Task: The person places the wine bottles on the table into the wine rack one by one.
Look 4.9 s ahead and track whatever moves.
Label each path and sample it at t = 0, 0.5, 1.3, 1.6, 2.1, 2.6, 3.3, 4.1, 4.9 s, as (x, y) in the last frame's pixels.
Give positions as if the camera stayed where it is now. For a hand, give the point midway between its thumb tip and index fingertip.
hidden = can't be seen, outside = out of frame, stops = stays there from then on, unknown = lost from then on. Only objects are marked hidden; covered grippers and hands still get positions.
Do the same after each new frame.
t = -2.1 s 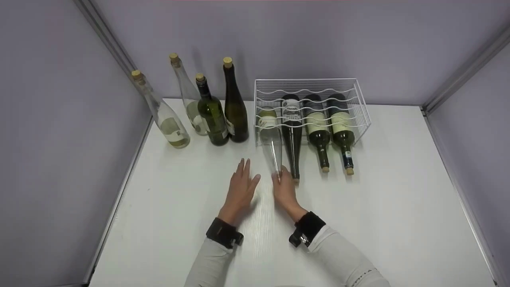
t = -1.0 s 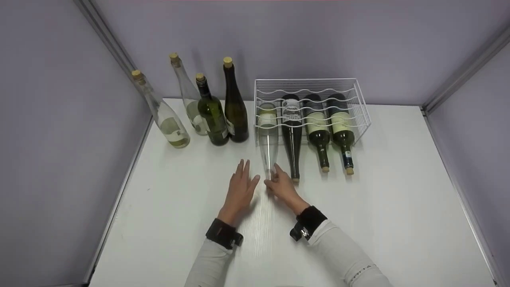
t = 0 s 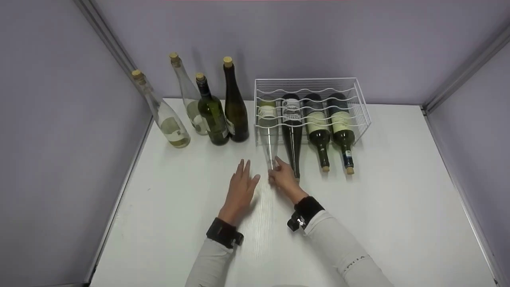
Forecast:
right hand: (272, 163) (272, 164) (269, 163) (270, 163) (270, 163) (272, 162) (287, 162) (306, 156) (294, 153)

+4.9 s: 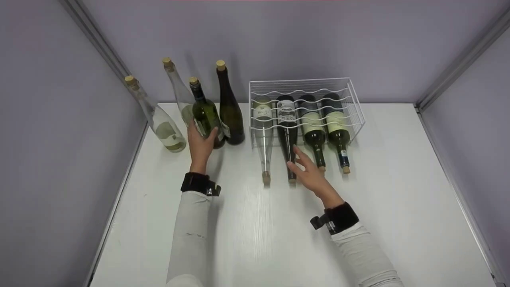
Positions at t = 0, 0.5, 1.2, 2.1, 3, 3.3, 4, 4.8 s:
green wine bottle with cream and blue label: (206, 119) (206, 118) (206, 119) (206, 130) (221, 136) (228, 143) (236, 155) (242, 160)
left hand: (202, 122) (202, 117) (202, 115) (205, 126) (221, 136) (228, 140) (243, 153) (253, 162)
right hand: (290, 154) (281, 155) (279, 155) (279, 155) (281, 150) (282, 148) (285, 145) (273, 168)

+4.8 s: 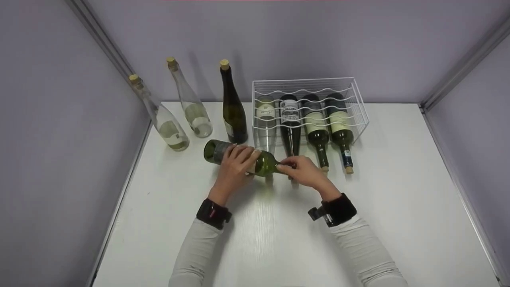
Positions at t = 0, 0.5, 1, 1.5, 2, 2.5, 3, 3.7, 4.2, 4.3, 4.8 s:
green wine bottle with cream and blue label: (245, 159) (247, 158) (248, 155) (255, 152) (266, 148) (277, 138) (294, 134) (320, 126) (336, 118) (339, 116) (348, 112)
left hand: (256, 161) (257, 160) (258, 156) (262, 162) (263, 159) (271, 162) (283, 165) (291, 166) unknown
right hand: (276, 167) (278, 172) (277, 169) (284, 169) (293, 168) (302, 165) (315, 163) (336, 155) (349, 147) (351, 145) (357, 140)

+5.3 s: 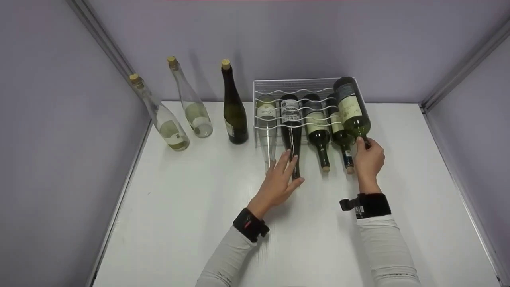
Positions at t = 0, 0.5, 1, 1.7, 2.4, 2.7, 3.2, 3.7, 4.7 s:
right hand: (361, 136) (360, 133) (359, 133) (360, 130) (362, 130) (362, 129) (365, 127) (342, 136) (306, 151)

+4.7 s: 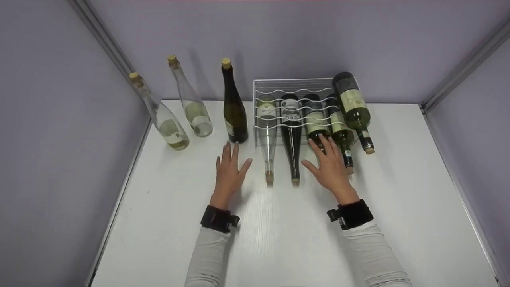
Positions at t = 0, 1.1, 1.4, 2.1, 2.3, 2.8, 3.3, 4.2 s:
tall dark olive wine bottle: (234, 108) (234, 108) (234, 108) (234, 109) (234, 108) (234, 110) (233, 115) (235, 127)
left hand: (242, 151) (229, 121) (229, 116) (229, 111) (230, 110) (231, 109) (232, 113) (235, 125)
right hand: (306, 150) (286, 152) (283, 152) stops

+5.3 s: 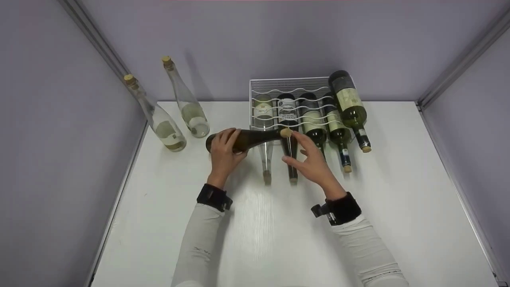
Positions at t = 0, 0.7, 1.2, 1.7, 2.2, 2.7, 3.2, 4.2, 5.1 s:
tall dark olive wine bottle: (242, 140) (245, 146) (244, 147) (245, 148) (245, 147) (247, 148) (250, 141) (271, 127) (306, 114)
left hand: (243, 139) (247, 146) (251, 150) (254, 151) (254, 151) (254, 151) (255, 153) (272, 155) (284, 157)
right hand: (286, 144) (285, 146) (277, 161) (277, 164) (276, 166) (277, 168) (283, 166) (298, 159) (324, 149)

